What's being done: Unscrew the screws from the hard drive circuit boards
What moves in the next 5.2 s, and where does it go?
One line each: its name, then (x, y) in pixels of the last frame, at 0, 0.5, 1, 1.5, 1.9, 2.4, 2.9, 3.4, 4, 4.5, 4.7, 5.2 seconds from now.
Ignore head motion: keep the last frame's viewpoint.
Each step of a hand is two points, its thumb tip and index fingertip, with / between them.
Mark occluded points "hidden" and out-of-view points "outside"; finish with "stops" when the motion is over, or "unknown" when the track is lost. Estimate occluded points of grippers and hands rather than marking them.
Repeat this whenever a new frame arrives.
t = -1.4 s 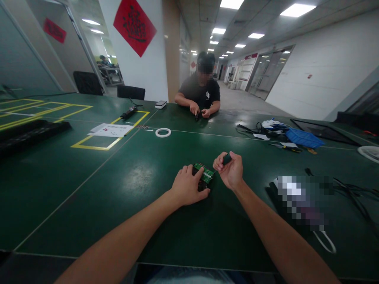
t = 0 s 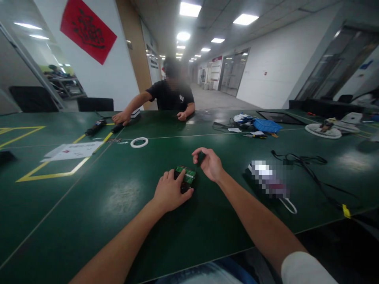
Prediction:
green-handled screwdriver: (200, 160) (198, 162) (198, 161) (197, 163) (196, 162) (200, 164) (223, 157) (220, 156) (199, 168) (205, 158) (216, 151) (203, 157)
right hand: (203, 149)/(197, 153) (200, 152)/(194, 157) (201, 151)/(197, 154) (199, 153)/(197, 156) (196, 152)/(192, 151) (192, 158)/(196, 160) (221, 158)/(223, 157) (217, 158)/(219, 158) (194, 172)/(195, 172) (196, 159)/(199, 161) (217, 140)/(211, 147) (207, 144)/(203, 156)

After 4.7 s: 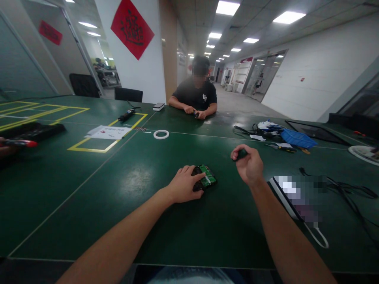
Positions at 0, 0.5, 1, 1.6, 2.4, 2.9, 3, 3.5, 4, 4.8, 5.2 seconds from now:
green-handled screwdriver: (240, 156) (225, 160) (222, 161) (219, 163) (221, 160) (222, 162) (221, 162) (219, 162) (223, 161) (223, 158) (239, 153)
right hand: (244, 145)/(235, 152) (233, 148)/(225, 159) (227, 150)/(221, 161) (223, 150)/(220, 157) (226, 151)/(217, 154) (227, 152)/(219, 154) (226, 153)/(220, 156) (225, 152)/(218, 155) (228, 152)/(220, 155) (217, 157)/(220, 155) (228, 152)/(233, 149)

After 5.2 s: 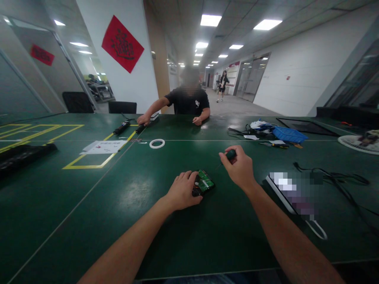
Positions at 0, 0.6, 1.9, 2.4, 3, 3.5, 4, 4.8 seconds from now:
green-handled screwdriver: (230, 155) (226, 190) (225, 196) (224, 191) (220, 198) (217, 199) (191, 175) (207, 189)
black hard drive: (200, 184) (197, 168) (269, 148) (281, 158) (284, 159) (283, 152) (218, 181) (192, 185)
green circuit board: (205, 181) (201, 165) (269, 138) (274, 148) (274, 151) (263, 157) stops
left hand: (201, 197)/(200, 171) (203, 177)/(193, 157) (211, 181)/(214, 186) (230, 215)/(235, 193) (226, 209)/(230, 196) (214, 203)/(222, 194) (194, 177)/(195, 169) (212, 195)/(211, 177)
right hand: (221, 155)/(225, 152) (219, 185)/(222, 179) (279, 135)/(262, 140) (283, 147)/(277, 154) (281, 149)/(279, 158) (281, 140)/(276, 145) (221, 172)/(221, 180) (213, 191)/(204, 183)

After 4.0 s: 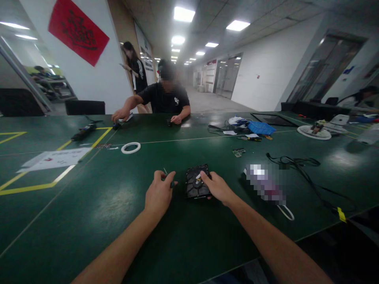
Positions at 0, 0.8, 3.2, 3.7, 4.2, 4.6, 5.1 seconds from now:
green-handled screwdriver: (169, 179) (183, 195) hidden hidden hidden (210, 159) (217, 158)
black hard drive: (198, 182) (166, 194) (177, 192) (177, 192) (178, 193) (174, 182) (169, 175)
green circuit board: (239, 152) (239, 152) hidden hidden hidden (202, 157) (207, 152)
left hand: (173, 181)/(174, 172) (190, 201)/(189, 180) (181, 205)/(174, 181) (180, 205)/(174, 181) (180, 206)/(175, 180) (172, 195)/(165, 173) (154, 180)/(149, 169)
right hand: (201, 172)/(202, 180) (191, 196)/(180, 189) unknown

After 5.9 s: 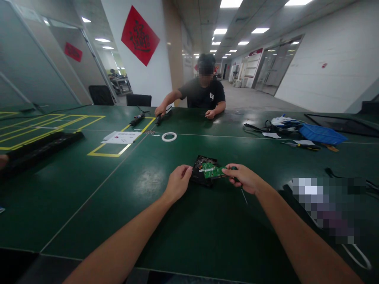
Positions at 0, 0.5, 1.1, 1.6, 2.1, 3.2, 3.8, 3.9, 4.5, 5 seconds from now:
green-handled screwdriver: (237, 179) (222, 177) (215, 183) (217, 181) (247, 167) (225, 174) (217, 183) (217, 184) (236, 161) (231, 162)
green circuit board: (211, 170) (204, 171) (202, 175) (204, 176) (203, 177) (203, 177) (203, 176) (203, 176) (202, 177) (210, 185)
left hand: (191, 167)/(193, 169) (194, 172)/(194, 170) (187, 169)/(189, 166) (194, 178)/(200, 172) (207, 189)/(205, 177) (203, 179)/(201, 171) (201, 179)/(202, 171) (201, 179)/(202, 171) (204, 180)/(201, 173) (213, 190)/(203, 183)
right hand: (221, 171)/(225, 172) (208, 179)/(211, 171) (207, 184)/(209, 176) (208, 184)/(210, 172) (243, 167)/(242, 167) (220, 173)/(219, 174) (212, 182)/(211, 182) (212, 182)/(211, 183) (230, 162)/(228, 159) (224, 164)/(230, 152)

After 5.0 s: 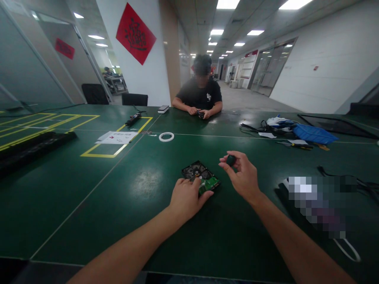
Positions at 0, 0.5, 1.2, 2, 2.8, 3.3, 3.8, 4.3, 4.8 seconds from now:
black hard drive: (200, 177) (201, 178) (204, 185) (204, 184) (205, 185) (206, 185) stops
left hand: (211, 190)/(201, 183) (198, 194)/(192, 160) (202, 205)/(209, 180) (201, 203)/(209, 184) (202, 200)/(209, 184) (203, 200)/(209, 184) (205, 201)/(212, 186) unknown

